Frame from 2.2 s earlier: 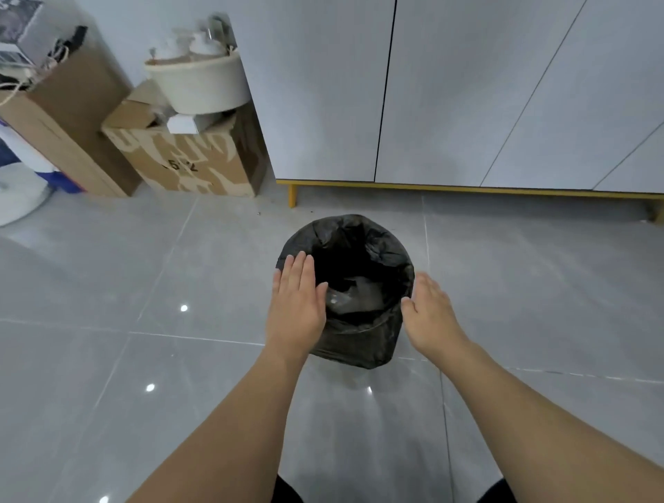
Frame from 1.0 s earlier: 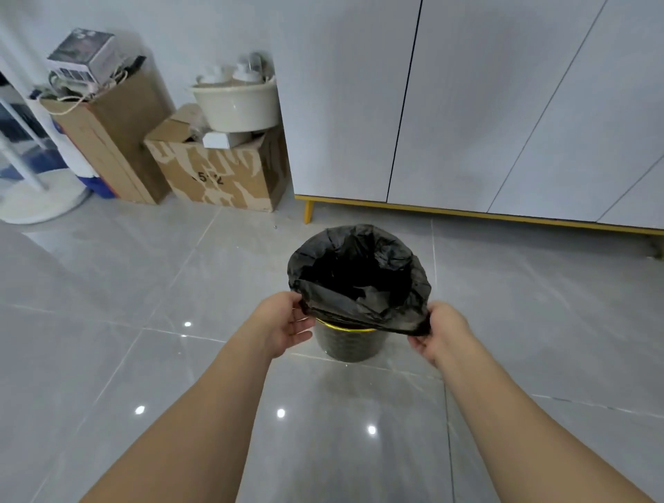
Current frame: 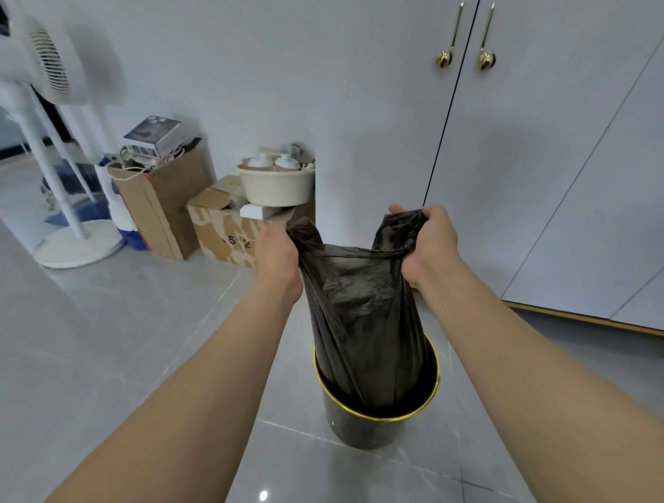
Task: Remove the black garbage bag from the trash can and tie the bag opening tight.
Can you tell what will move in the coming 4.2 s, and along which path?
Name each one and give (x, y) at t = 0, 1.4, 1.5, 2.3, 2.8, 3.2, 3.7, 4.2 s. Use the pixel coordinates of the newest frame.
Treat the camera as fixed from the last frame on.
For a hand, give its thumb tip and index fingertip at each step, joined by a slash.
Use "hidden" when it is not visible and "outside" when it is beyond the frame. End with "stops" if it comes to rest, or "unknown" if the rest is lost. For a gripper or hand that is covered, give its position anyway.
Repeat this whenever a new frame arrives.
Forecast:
black garbage bag: (363, 316) (254, 432) (258, 435) (248, 438) (247, 452) (241, 482) (228, 424) (240, 477)
left hand: (287, 234)/(297, 231) (212, 427)/(199, 422) (234, 447)/(211, 423) (229, 458)/(215, 427) outside outside (161, 448)/(167, 443) outside
right hand: (417, 214)/(388, 211) (289, 367)/(285, 344) (271, 378)/(275, 357) (301, 380)/(284, 372) (282, 423)/(280, 415) (286, 491)/(291, 419) (286, 387)/(284, 362) (308, 499)/outside

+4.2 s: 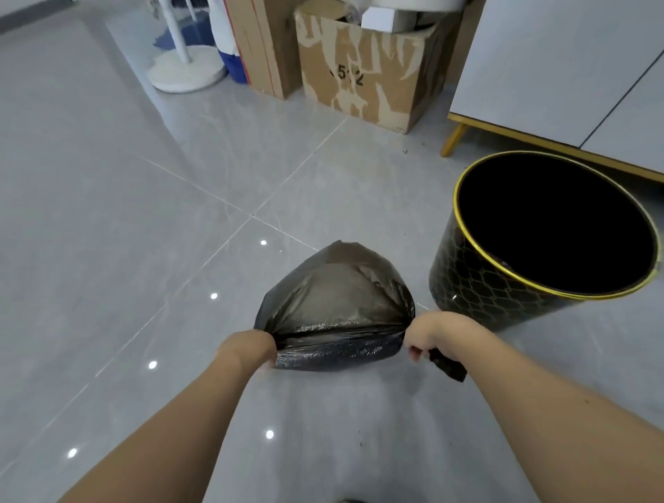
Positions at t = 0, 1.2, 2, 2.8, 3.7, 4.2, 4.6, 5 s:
black garbage bag: (336, 309) (353, 280) (360, 303) (359, 313) (362, 321) (361, 308) (356, 312) (350, 321)
left hand: (256, 363)/(252, 365) (304, 313)/(304, 316) (321, 353)/(323, 354) (329, 368)/(323, 372) (334, 371)/(347, 355) (311, 312)/(311, 306) (299, 303)/(318, 298) (292, 293)/(311, 295)
right hand: (411, 350)/(415, 364) (422, 298)/(416, 305) (392, 286)/(387, 273) (390, 292)/(370, 278) (369, 293)/(353, 283) (363, 331)/(329, 312) (351, 356)/(323, 299) (352, 323)/(359, 323)

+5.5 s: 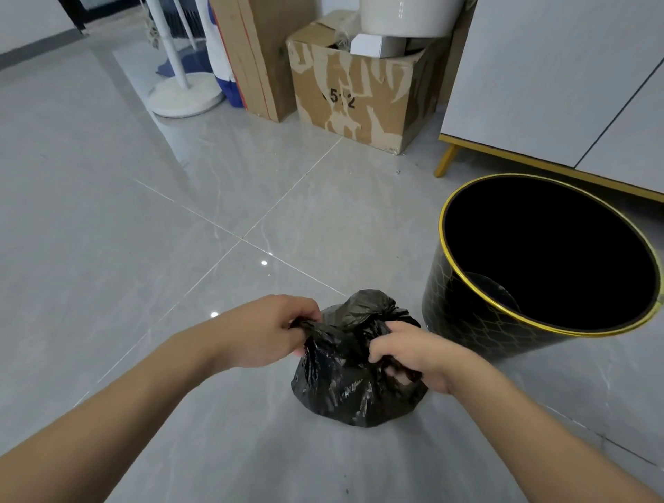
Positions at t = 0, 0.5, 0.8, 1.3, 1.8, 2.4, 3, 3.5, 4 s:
black garbage bag: (355, 361) (353, 358) (352, 360) (356, 369) (358, 374) (369, 388) (378, 384) (376, 385) (371, 383)
left hand: (298, 332)/(316, 340) (314, 332)/(338, 333) (335, 323)/(344, 317) (355, 300)/(364, 299) (346, 317)/(352, 322) (358, 337)/(363, 334) (340, 339)/(355, 326) (357, 356)/(372, 354) (334, 316)/(342, 328)
right hand: (370, 357)/(371, 350) (385, 326)/(356, 310) (334, 371)/(332, 362) (356, 357)/(350, 361) (387, 349)/(377, 318) (380, 346)/(388, 359) (391, 355)/(381, 358) (391, 339)/(367, 348) (422, 319)/(418, 342)

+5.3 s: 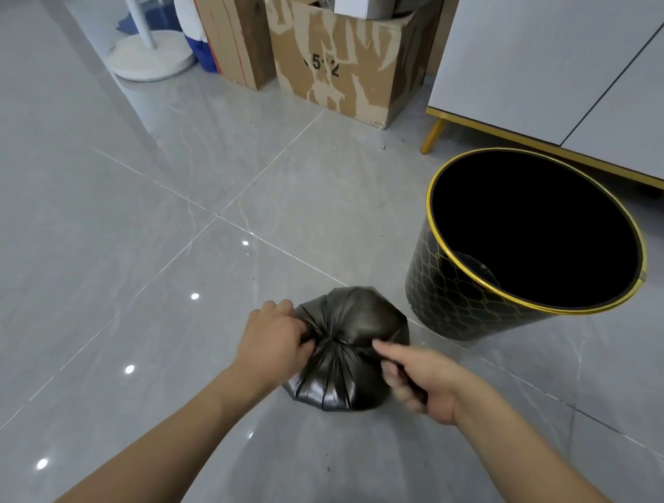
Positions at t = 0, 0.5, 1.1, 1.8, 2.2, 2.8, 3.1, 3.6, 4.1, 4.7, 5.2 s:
black garbage bag: (345, 349) (366, 345) (351, 390) (349, 379) (354, 375) (364, 381) (364, 373) (360, 375) (361, 375) (364, 375) (371, 371)
left hand: (315, 336)/(298, 345) (333, 347)/(331, 359) (340, 311)/(346, 314) (339, 317)/(341, 321) (356, 345)/(352, 307) (357, 334)/(369, 333) (355, 330)/(362, 328) (349, 337)/(353, 337) (348, 331)/(349, 334) (354, 335)/(354, 335) (367, 334)/(366, 323)
right hand: (371, 340)/(392, 368) (365, 331)/(352, 335) (352, 348)/(362, 349) (369, 345)/(358, 328) (374, 338)/(372, 333) (370, 353)/(370, 354) (376, 348)/(363, 341) (378, 353)/(367, 330) (372, 358)/(368, 357) (379, 354)/(378, 355) (386, 346)/(377, 337)

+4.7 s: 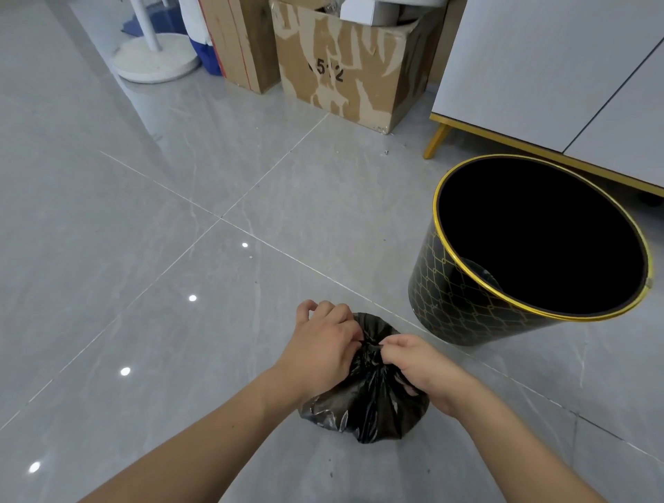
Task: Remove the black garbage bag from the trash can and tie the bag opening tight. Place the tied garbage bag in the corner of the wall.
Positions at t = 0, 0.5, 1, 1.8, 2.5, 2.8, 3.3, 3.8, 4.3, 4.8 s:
black garbage bag: (368, 381) (375, 377) (365, 355) (356, 362) (353, 359) (356, 357) (361, 360) outside hidden hidden
left hand: (359, 339)/(358, 340) (372, 339)/(371, 327) (367, 321)/(351, 329) (352, 339)/(344, 347) (318, 319)/(315, 343) (322, 297)/(310, 317) (331, 307)/(333, 318) outside unknown
right hand: (383, 360)/(383, 360) (391, 351)/(381, 342) (385, 336)/(381, 332) (383, 340)/(377, 336) (397, 334)/(387, 333) (396, 332)/(409, 323) (402, 332)/(403, 331) outside unknown

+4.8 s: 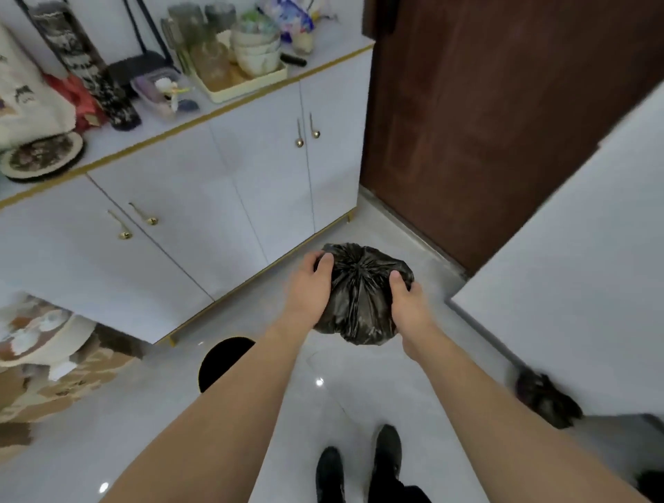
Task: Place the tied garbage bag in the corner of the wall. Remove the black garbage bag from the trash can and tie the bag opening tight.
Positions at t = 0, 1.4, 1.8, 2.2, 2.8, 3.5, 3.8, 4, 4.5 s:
black garbage bag: (360, 294) (509, 371) (503, 368) (500, 365) (500, 365) (500, 365) (500, 365) hidden hidden
left hand: (328, 253)/(333, 255) (501, 356)/(498, 353) (492, 349)/(491, 347) (491, 345)/(485, 339) outside (638, 132)/(619, 94) (425, 184)/(392, 149) (286, 266)/(238, 234) outside
right hand: (396, 270)/(397, 280) (528, 373)/(528, 379) (523, 373)/(530, 378) (524, 375)/(529, 376) outside outside (533, 190)/(533, 153) (390, 247)/(382, 202) outside

